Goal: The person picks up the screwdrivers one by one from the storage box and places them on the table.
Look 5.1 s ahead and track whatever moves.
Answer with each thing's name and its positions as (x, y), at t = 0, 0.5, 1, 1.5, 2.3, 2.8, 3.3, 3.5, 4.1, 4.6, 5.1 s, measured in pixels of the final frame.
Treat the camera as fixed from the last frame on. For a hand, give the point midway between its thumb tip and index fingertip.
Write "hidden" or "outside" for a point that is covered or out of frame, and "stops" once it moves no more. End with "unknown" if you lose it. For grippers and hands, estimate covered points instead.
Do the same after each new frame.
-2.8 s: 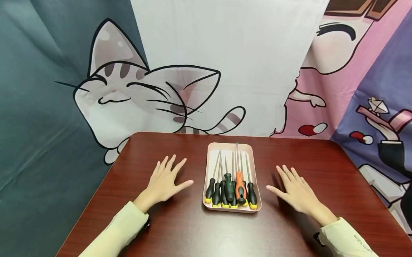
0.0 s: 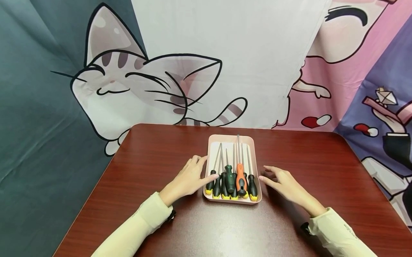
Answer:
left hand: (212, 166) (217, 168) (223, 170) (228, 175) (230, 178) (230, 183) (231, 175) (231, 177) (231, 181) (229, 179) (230, 174)
right hand: (263, 172) (261, 173) (258, 173) (257, 168) (254, 166) stops

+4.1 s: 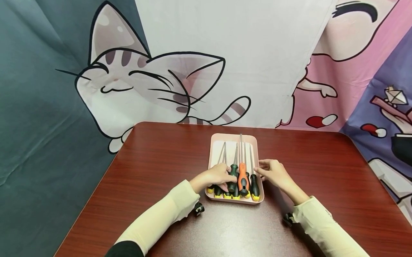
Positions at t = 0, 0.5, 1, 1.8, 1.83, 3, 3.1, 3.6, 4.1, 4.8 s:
green-handled screwdriver: (234, 170) (233, 167) (232, 164) (231, 160) (231, 160) (215, 151) (213, 151) (206, 149) (200, 151) (196, 153)
left hand: (233, 181) (231, 178) (232, 174) (230, 168) (229, 168) (212, 159) (211, 159) (204, 158) (198, 160) (193, 161)

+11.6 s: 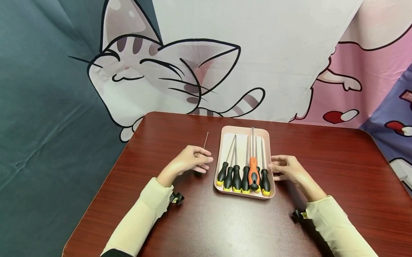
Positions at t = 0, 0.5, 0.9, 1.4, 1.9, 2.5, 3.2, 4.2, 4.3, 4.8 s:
left hand: (211, 158) (218, 161) (224, 163) (234, 164) (240, 164) (245, 165) (249, 168) (253, 169) stops

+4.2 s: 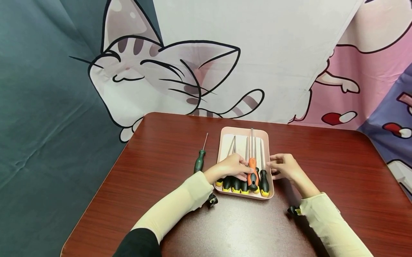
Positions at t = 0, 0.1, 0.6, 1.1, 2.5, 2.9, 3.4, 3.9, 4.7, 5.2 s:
orange and black screwdriver: (252, 162) (252, 162) (252, 162) (253, 162) (249, 161) (248, 159) (248, 158) (246, 158) (244, 156) (243, 156)
left hand: (253, 170) (253, 171) (253, 172) (251, 169) (248, 168) (247, 168) (249, 168) (248, 167) (246, 165) (244, 165)

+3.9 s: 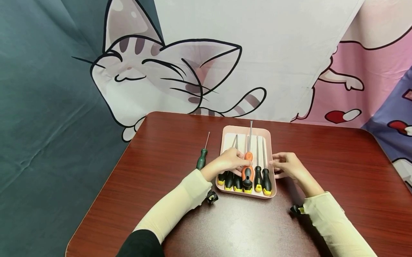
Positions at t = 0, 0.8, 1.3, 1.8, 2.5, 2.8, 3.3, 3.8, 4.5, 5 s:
orange and black screwdriver: (248, 156) (246, 155) (245, 155) (242, 153) (238, 151) (237, 151) (234, 150) (230, 148) (226, 147) (222, 147)
left hand: (250, 165) (248, 163) (246, 164) (244, 162) (239, 159) (238, 159) (236, 158) (231, 155) (227, 155) (223, 153)

